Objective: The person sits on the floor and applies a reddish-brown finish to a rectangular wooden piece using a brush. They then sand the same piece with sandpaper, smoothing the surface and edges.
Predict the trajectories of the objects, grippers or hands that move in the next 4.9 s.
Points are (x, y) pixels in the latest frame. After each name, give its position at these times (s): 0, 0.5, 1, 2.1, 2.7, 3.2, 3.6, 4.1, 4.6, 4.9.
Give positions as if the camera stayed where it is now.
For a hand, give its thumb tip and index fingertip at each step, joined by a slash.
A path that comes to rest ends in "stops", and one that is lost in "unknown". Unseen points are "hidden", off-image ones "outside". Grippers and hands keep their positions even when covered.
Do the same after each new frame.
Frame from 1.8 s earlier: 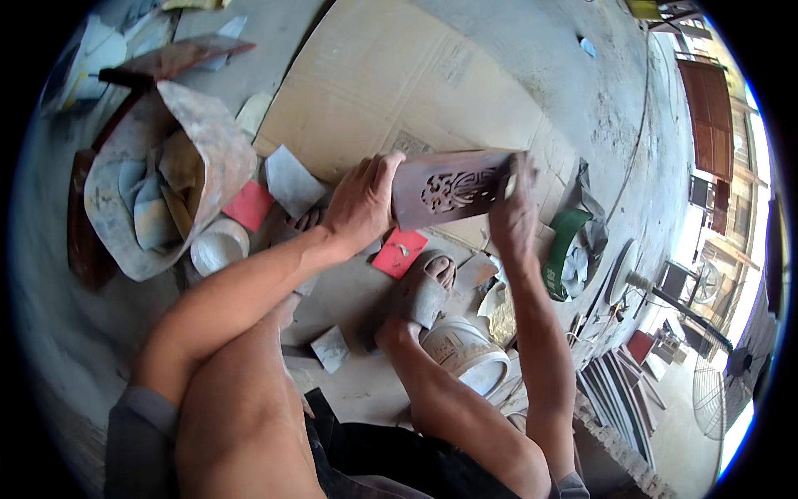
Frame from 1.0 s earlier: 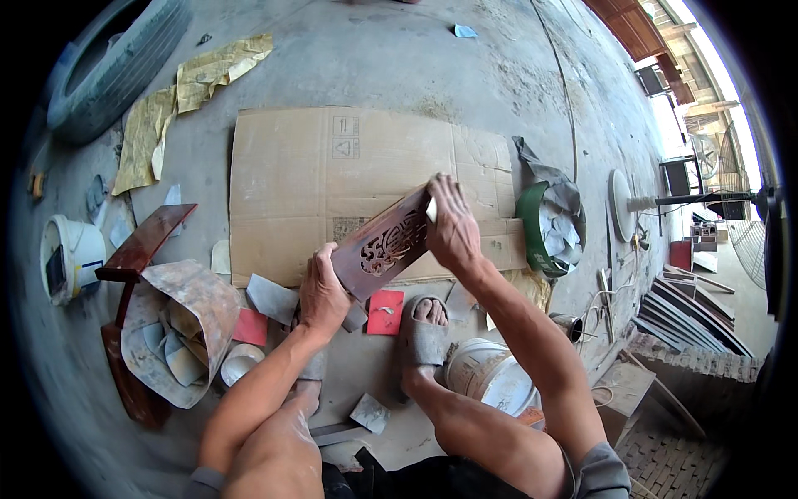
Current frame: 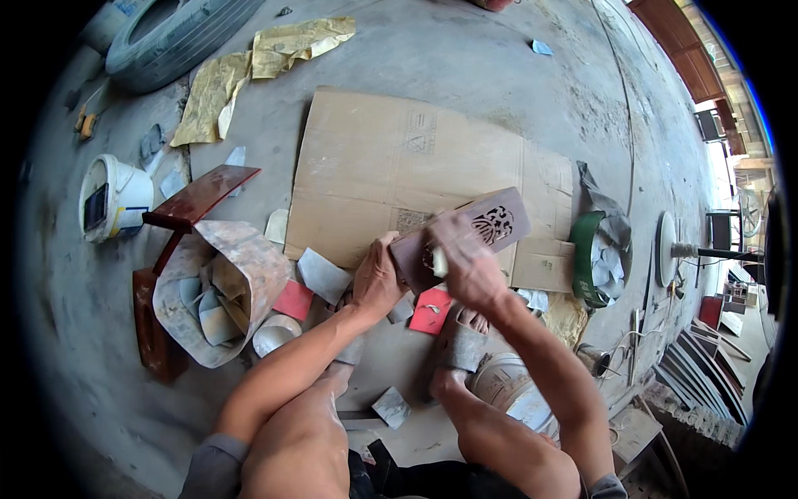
carved reddish-brown wooden box: (459, 240) (460, 238) (459, 239) (458, 235) (459, 240) (464, 245) (455, 257) (448, 254) (439, 254) (441, 254)
folded piece of sandpaper: (441, 259) (401, 288) (454, 245) hidden (497, 264) (560, 241) (493, 275) (447, 324) (490, 268) (491, 260)
left hand: (411, 274)/(394, 233) (399, 264)/(393, 236) (405, 273)/(393, 233) (403, 272)/(391, 232) (407, 277)/(395, 232) (414, 275)/(396, 227) (403, 287)/(391, 229) (399, 291)/(383, 231) (393, 297)/(375, 238) (392, 297)/(375, 240)
right hand: (447, 264)/(432, 226) (410, 291)/(393, 255) (452, 256)/(441, 217) (426, 304)/(415, 264) (492, 274)/(490, 232) (562, 241)/(558, 227) (490, 289)/(497, 250) (454, 322)/(456, 279) (482, 282)/(500, 247) (478, 276)/(496, 240)

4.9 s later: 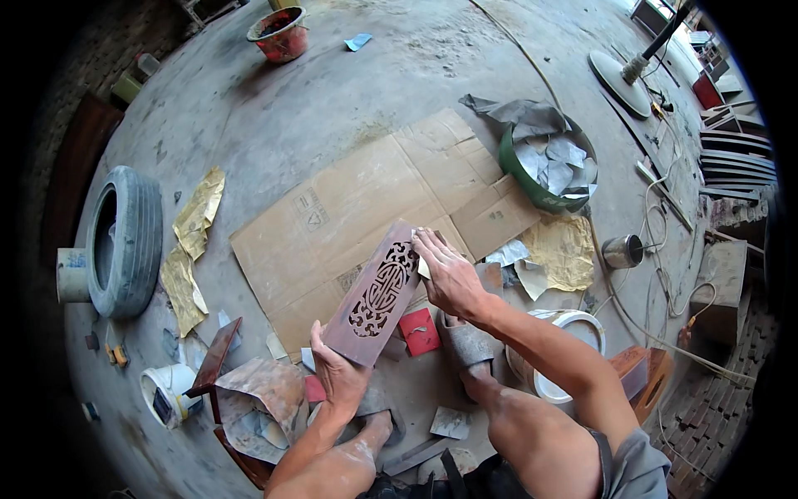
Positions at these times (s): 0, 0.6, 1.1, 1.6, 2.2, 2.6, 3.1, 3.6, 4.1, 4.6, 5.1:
folded piece of sandpaper: (425, 263) (416, 275) (408, 314) (413, 286) (422, 280) (401, 341) (417, 291) (399, 340) (373, 358) (393, 375) (410, 225)
left hand: (371, 347)/(314, 324) (377, 348)/(317, 324) (380, 348)/(319, 322) (384, 349)/(327, 323) (381, 348)/(328, 321) (382, 348)/(326, 322) (386, 342)/(328, 312) (384, 337)/(335, 309) (374, 333)/(339, 306) (377, 335)/(341, 311) (384, 346)/(336, 318)
right hand: (427, 283)/(414, 246) (420, 285)/(400, 250) (417, 304)/(394, 270) (420, 303)/(399, 262) (427, 301)/(404, 265) (414, 329)/(383, 298) (420, 300)/(386, 270) (407, 336)/(362, 301) (387, 353)/(348, 322) (400, 369)/(358, 337) (415, 237)/(401, 214)

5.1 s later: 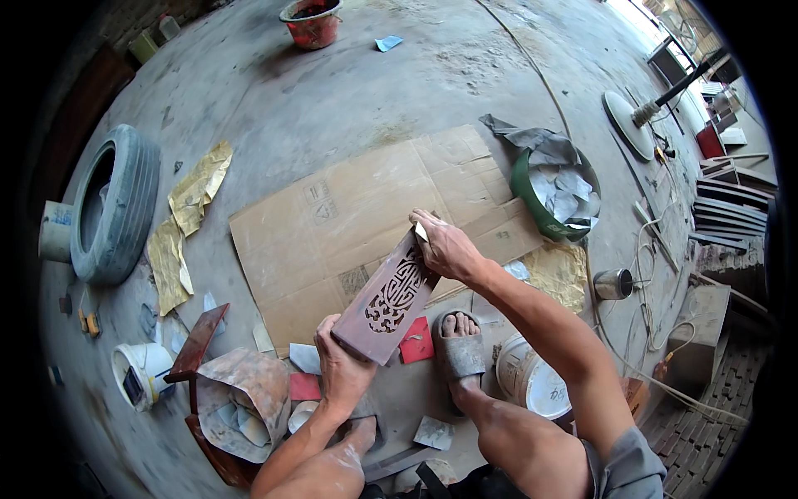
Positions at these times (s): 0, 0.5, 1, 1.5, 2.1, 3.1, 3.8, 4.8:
folded piece of sandpaper: (421, 231) (446, 232) (430, 246) (419, 274) (429, 270) (413, 293) (404, 327) (427, 325)
right hand: (425, 243)/(413, 219) (454, 243)/(443, 222) (433, 260)/(425, 226) (420, 283)/(412, 245) (430, 284)/(422, 247) (416, 298)/(402, 261) (412, 332)/(391, 291) (434, 323)/(412, 289)

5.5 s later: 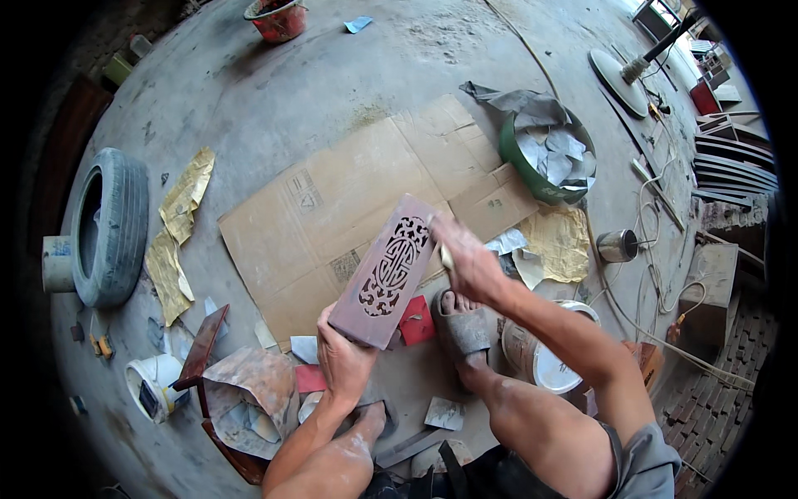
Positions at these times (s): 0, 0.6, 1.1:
folded piece of sandpaper: (445, 254) (416, 368) (420, 374)
left hand: (379, 332)/(334, 305) (377, 328)/(333, 300) (372, 314)/(335, 282)
right hand: (451, 261)/(437, 223) (421, 359)/(381, 340) (427, 364)/(392, 340)

